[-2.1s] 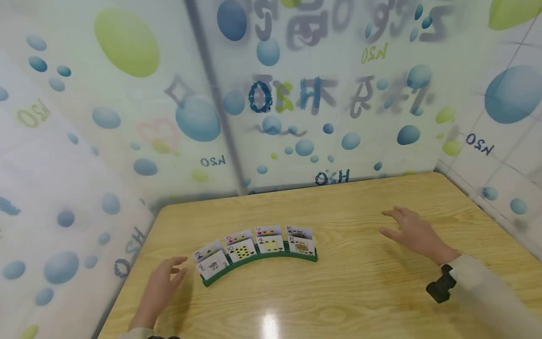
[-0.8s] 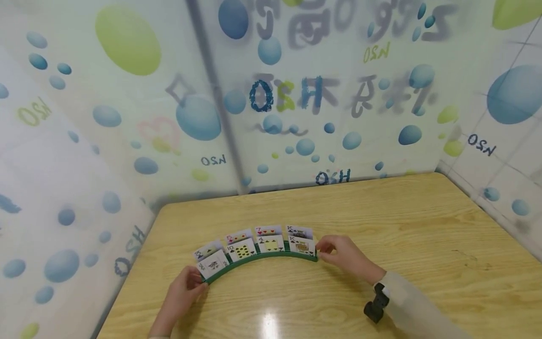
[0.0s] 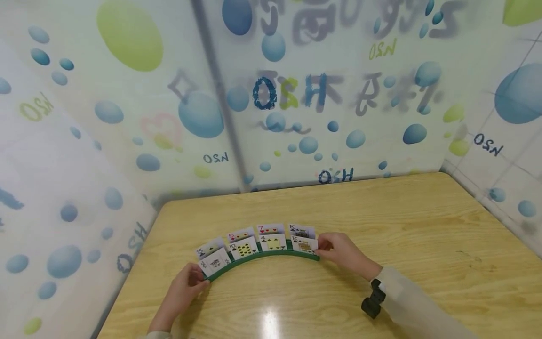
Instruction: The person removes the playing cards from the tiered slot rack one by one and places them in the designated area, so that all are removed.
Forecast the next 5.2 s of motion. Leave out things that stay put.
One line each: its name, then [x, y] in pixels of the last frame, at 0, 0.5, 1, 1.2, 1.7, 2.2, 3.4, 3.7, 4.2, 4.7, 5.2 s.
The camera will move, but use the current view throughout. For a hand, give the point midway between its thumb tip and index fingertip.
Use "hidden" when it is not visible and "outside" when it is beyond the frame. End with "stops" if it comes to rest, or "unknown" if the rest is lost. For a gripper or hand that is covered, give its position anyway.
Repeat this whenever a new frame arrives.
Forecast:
king of spades playing card: [305, 245] [307, 245] [315, 245] [320, 245] [337, 239] [350, 223] [349, 204] [349, 209] stops
right hand: [312, 252] [315, 251] [322, 249] [326, 249] [344, 243] [356, 226] [353, 204] stops

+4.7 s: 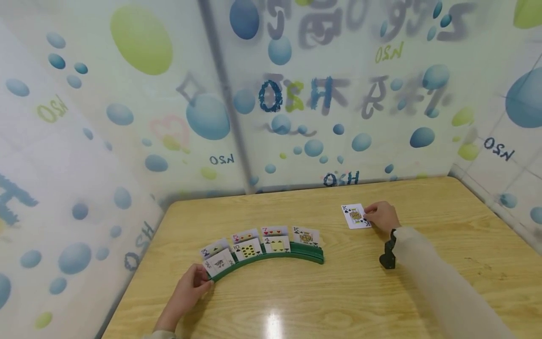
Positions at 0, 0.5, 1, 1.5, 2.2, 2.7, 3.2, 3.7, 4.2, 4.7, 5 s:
king of clubs playing card: [306, 235] [306, 235] [306, 235] [306, 235] [306, 237] [306, 237] [306, 238] [306, 234] [310, 232] [317, 230] [331, 226]
right hand: [360, 214] [361, 211] [347, 221] [326, 235] [314, 248] [314, 248] [314, 247] [315, 244] [318, 243] [326, 240] [339, 237]

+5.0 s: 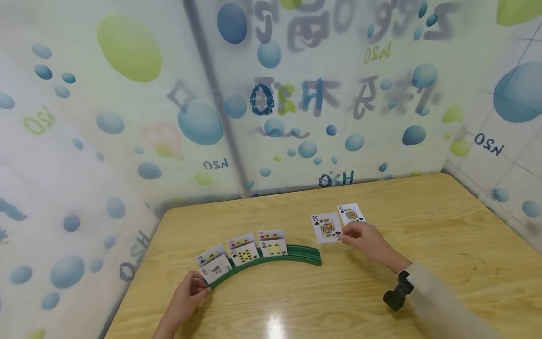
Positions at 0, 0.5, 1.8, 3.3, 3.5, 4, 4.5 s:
king of clubs playing card: [327, 227] [348, 220] [378, 204] [376, 211] stops
right hand: [335, 238] [356, 229] [388, 210] [387, 216] [387, 217] [387, 211] [364, 206]

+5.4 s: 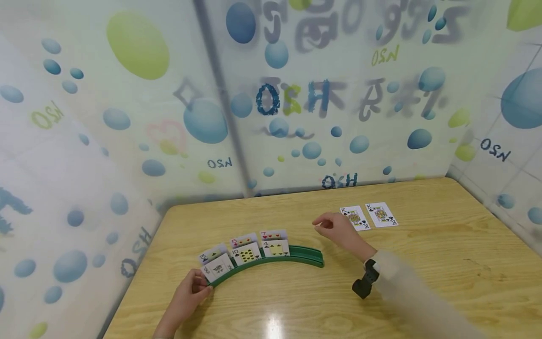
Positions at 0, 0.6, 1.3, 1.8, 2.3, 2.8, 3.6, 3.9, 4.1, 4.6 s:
four of spades playing card: [276, 248] [276, 248] [276, 248] [276, 248] [276, 248] [278, 248] [288, 245] [300, 238] [311, 232] [345, 215]
right hand: [312, 226] [291, 244] [286, 251] [285, 253] [285, 252] [287, 251] [296, 245] [309, 238] [320, 233] [354, 219]

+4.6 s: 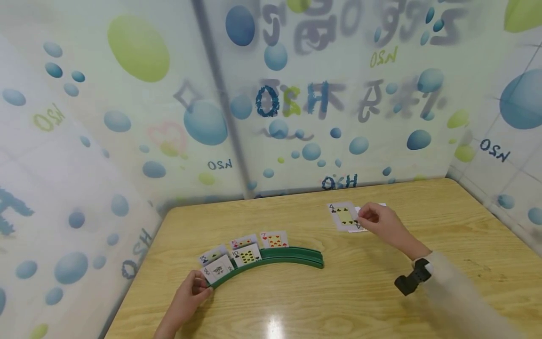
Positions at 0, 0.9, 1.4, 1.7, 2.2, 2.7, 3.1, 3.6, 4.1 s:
four of spades playing card: [345, 216] [399, 205] [413, 207] [415, 212] stops
right hand: [354, 219] [409, 207] [422, 206] [425, 212] [422, 214] [422, 214] [420, 214] [421, 214] [418, 207]

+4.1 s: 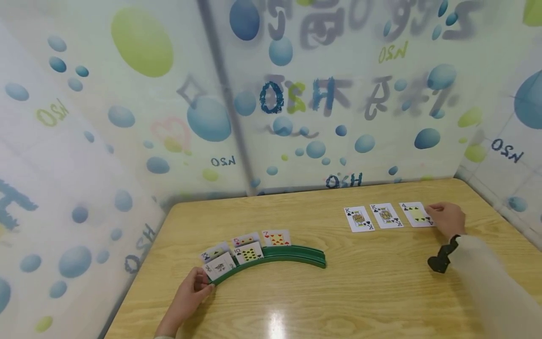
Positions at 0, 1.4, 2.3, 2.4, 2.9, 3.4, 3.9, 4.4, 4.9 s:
seven of hearts playing card: [277, 238] [277, 238] [276, 238] [276, 238] [277, 238] [278, 238] [281, 236] [289, 230] [310, 224]
right hand: [424, 208] [317, 225] [284, 246] [285, 247] [285, 247] [286, 246] [290, 243] [298, 239] [317, 233]

